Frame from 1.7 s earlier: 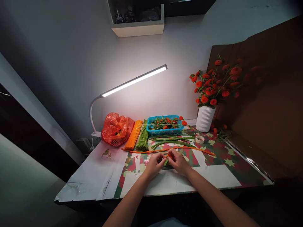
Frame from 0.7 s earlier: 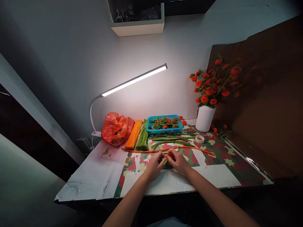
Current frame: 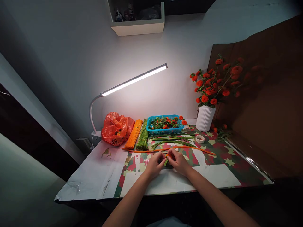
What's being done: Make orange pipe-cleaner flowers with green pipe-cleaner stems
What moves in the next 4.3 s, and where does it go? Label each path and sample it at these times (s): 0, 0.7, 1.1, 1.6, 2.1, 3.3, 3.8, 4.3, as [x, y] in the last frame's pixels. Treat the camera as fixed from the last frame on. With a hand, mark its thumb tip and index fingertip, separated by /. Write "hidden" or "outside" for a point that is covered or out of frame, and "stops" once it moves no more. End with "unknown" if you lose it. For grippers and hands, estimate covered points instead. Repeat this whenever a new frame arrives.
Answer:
left hand: [166, 159]/[165, 161] [165, 157]/[163, 160] [165, 158]/[163, 161] [166, 157]/[165, 159] [165, 156]/[164, 159] [164, 157]/[166, 154] [167, 157]/[167, 154] [162, 151]/[166, 161]
right hand: [169, 157]/[169, 157] [168, 156]/[171, 161] [168, 157]/[171, 161] [168, 159]/[170, 164] [167, 158]/[170, 163] [168, 157]/[172, 163] [169, 153]/[170, 157] [166, 156]/[168, 159]

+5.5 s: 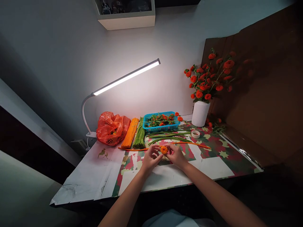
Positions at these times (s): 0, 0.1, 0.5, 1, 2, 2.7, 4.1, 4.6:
green floral tape roll: hidden hidden hidden hidden [229, 149] [229, 148] [157, 170] [142, 175]
left hand: [163, 154]/[160, 147] [163, 154]/[161, 148] [164, 154]/[164, 149] [161, 156]/[158, 152] [155, 151]/[157, 149] [156, 150]/[156, 149] [150, 166]/[153, 166] [140, 172]/[139, 172]
right hand: [165, 153]/[162, 148] [165, 153]/[162, 149] [165, 152]/[162, 150] [168, 151]/[163, 143] [172, 142]/[170, 141] [234, 154]/[230, 151] [174, 180]/[168, 177] [178, 179]/[180, 184]

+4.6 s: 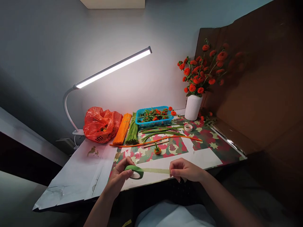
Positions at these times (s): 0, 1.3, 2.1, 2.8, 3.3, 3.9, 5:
green floral tape roll: [134, 172] [180, 146] [176, 142] stops
strip of green floral tape: [156, 171] [195, 135] [159, 147] [157, 147] [158, 146] [161, 145] [164, 146]
left hand: [132, 168]/[131, 169] [179, 150]/[182, 148] [154, 152]/[156, 148] [158, 152]/[159, 149] [156, 149]/[158, 150] [158, 149]/[159, 150] [160, 149]/[158, 145]
right hand: [171, 172]/[173, 177] [206, 123]/[206, 121] [160, 150]/[155, 145] [160, 150]/[156, 146] [161, 150]/[159, 149] [162, 148]/[160, 150] [162, 146]/[161, 146]

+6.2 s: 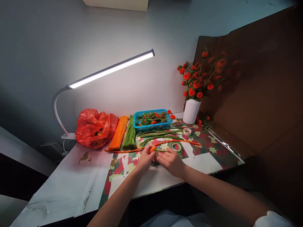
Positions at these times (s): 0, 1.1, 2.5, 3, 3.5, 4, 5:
orange pipe-cleaner flower with green stem: [153, 149] [151, 149] [152, 148] [154, 149] [154, 150] [153, 153] [154, 157]
strip of green floral tape: [160, 151] [159, 147] [160, 144] [160, 144] [161, 144] [160, 145] [159, 145]
left hand: [158, 152]/[155, 150] [155, 148]/[152, 147] [156, 152]/[152, 143] [154, 146]/[153, 151] [157, 151]/[155, 146] [153, 146]/[157, 154] [156, 151]/[158, 155]
right hand: [159, 157]/[159, 161] [155, 151]/[155, 148] [156, 146]/[157, 148] [157, 147]/[157, 148] [158, 146]/[158, 149] [157, 149]/[159, 152] [157, 149]/[158, 152]

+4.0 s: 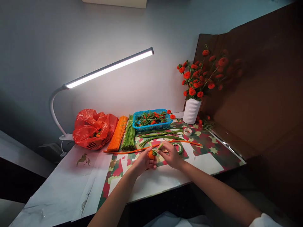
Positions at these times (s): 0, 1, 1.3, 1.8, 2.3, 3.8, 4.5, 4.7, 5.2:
orange pipe-cleaner flower with green stem: [152, 154] [153, 158] [154, 155] [157, 156] [157, 158] [157, 153] [158, 158] [156, 160] [156, 162]
left hand: [153, 146]/[157, 155] [156, 152]/[158, 156] [160, 152]/[159, 156] [160, 153]/[159, 156] [161, 153]/[158, 159] [159, 152]/[158, 156] [163, 150]/[160, 156] [163, 153]/[161, 158] [163, 155]/[162, 160]

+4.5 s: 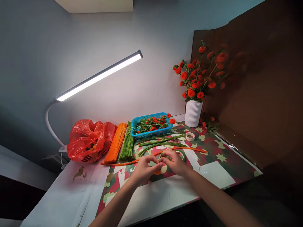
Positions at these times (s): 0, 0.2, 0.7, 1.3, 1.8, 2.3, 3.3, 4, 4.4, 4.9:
orange pipe-cleaner flower with green stem: [157, 170] [155, 173] [154, 175] [151, 176] [155, 177] [154, 176] [154, 175] [154, 171] [153, 177] [153, 174]
strip of green floral tape: [161, 156] [160, 158] [160, 160] [160, 162] [160, 163] [161, 162] [161, 161] [161, 161] hidden hidden
left hand: [162, 162]/[160, 167] [162, 165]/[160, 170] [162, 168]/[161, 172] [159, 167]/[160, 175] [161, 169]/[163, 177] [160, 167]/[160, 177] [164, 166]/[161, 173] unknown
right hand: [160, 158]/[162, 162] [159, 161]/[160, 164] [158, 163]/[158, 165] [158, 165]/[156, 158] [160, 167]/[156, 160] [159, 166]/[159, 165] [160, 163]/[160, 163] [161, 161]/[161, 162] [160, 162]/[161, 163] [161, 159]/[161, 161]

